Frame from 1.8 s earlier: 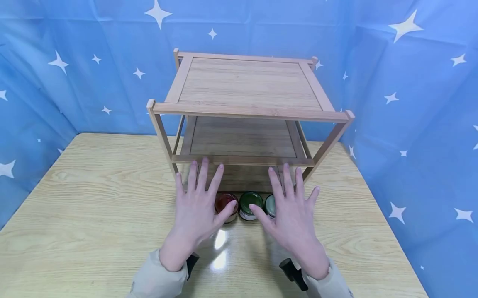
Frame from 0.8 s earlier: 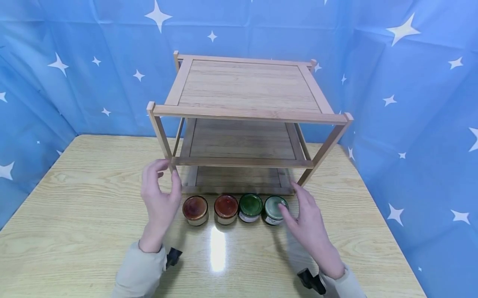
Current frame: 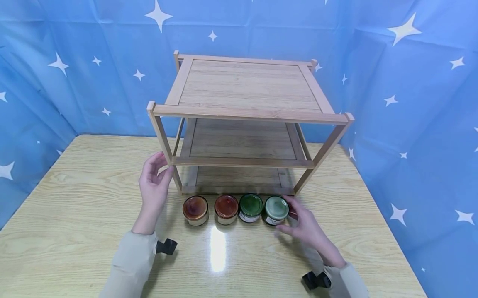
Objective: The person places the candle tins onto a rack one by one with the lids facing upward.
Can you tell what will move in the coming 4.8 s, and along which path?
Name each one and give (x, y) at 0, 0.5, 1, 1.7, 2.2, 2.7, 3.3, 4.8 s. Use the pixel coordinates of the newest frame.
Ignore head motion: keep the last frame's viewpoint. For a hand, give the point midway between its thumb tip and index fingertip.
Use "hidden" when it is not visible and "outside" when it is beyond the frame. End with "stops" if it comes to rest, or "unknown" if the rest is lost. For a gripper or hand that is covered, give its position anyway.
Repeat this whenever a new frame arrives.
green candle jar with pale base: (276, 209) (276, 210) (275, 209) (282, 208) (287, 198) (289, 191) (289, 177) (234, 115)
right hand: (284, 213) (280, 214) (281, 214) (288, 210) (295, 201) (296, 193) (297, 179) (244, 116)

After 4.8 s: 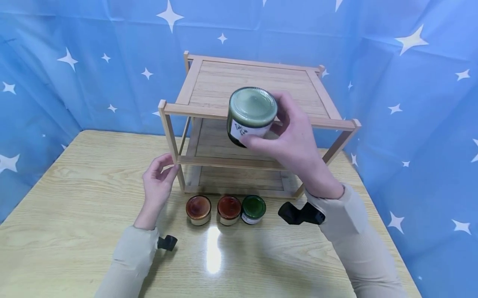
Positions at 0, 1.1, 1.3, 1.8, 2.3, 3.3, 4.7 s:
green candle jar with pale base: (251, 117) (224, 70) (221, 70) (218, 69) (217, 69) (214, 77) (207, 82)
right hand: (255, 118) (228, 70) (226, 70) (223, 69) (224, 68) (215, 64) (215, 68)

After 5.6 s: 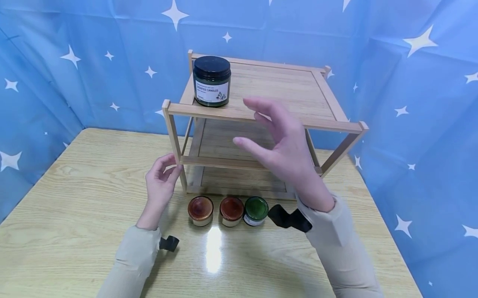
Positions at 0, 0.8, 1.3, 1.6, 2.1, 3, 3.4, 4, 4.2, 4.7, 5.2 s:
dark green candle jar: (255, 210) (255, 210) (255, 210) (255, 210) (255, 210) (256, 210) (258, 209) (268, 198) (270, 194) (276, 176) (279, 157)
right hand: (248, 123) (266, 168) (269, 186) (267, 198) (268, 204) (262, 212) (263, 212) (274, 199) (275, 195) (282, 178) (285, 157)

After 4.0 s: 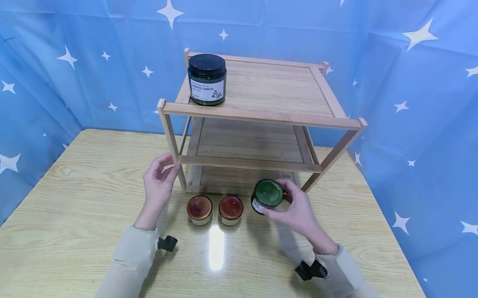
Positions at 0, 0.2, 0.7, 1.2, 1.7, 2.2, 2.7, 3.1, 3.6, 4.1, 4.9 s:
dark green candle jar: (267, 196) (268, 193) (273, 175) (275, 156) (277, 133) (276, 98) (266, 81) (261, 76) (259, 74) (261, 73) (257, 74)
right hand: (273, 197) (274, 194) (280, 176) (282, 155) (282, 129) (280, 92) (270, 72) (268, 71) (266, 69) (270, 63) (265, 60)

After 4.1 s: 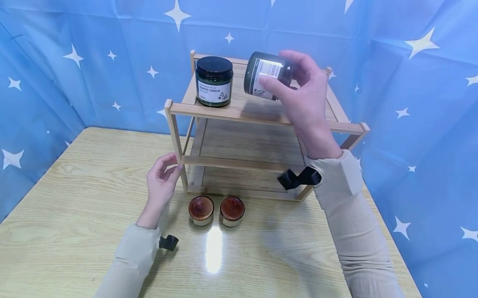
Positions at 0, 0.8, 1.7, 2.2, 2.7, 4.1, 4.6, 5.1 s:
dark green candle jar: (268, 76) (265, 78) (255, 85) stops
right hand: (276, 67) (272, 64) (255, 76) (250, 78) (260, 76) (283, 145) (279, 178) (266, 196)

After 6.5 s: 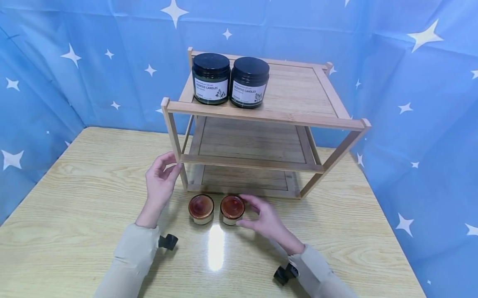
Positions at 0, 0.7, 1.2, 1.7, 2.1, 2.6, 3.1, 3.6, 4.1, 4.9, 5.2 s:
amber candle jar: (232, 209) (233, 210) (238, 208) (248, 200) (251, 197) (261, 186) (279, 175) (299, 158) (311, 137) (317, 93) (311, 86)
right hand: (244, 210) (238, 212) (243, 210) (252, 202) (256, 199) (267, 188) (284, 176) (302, 157) (315, 134) (318, 87) (311, 82)

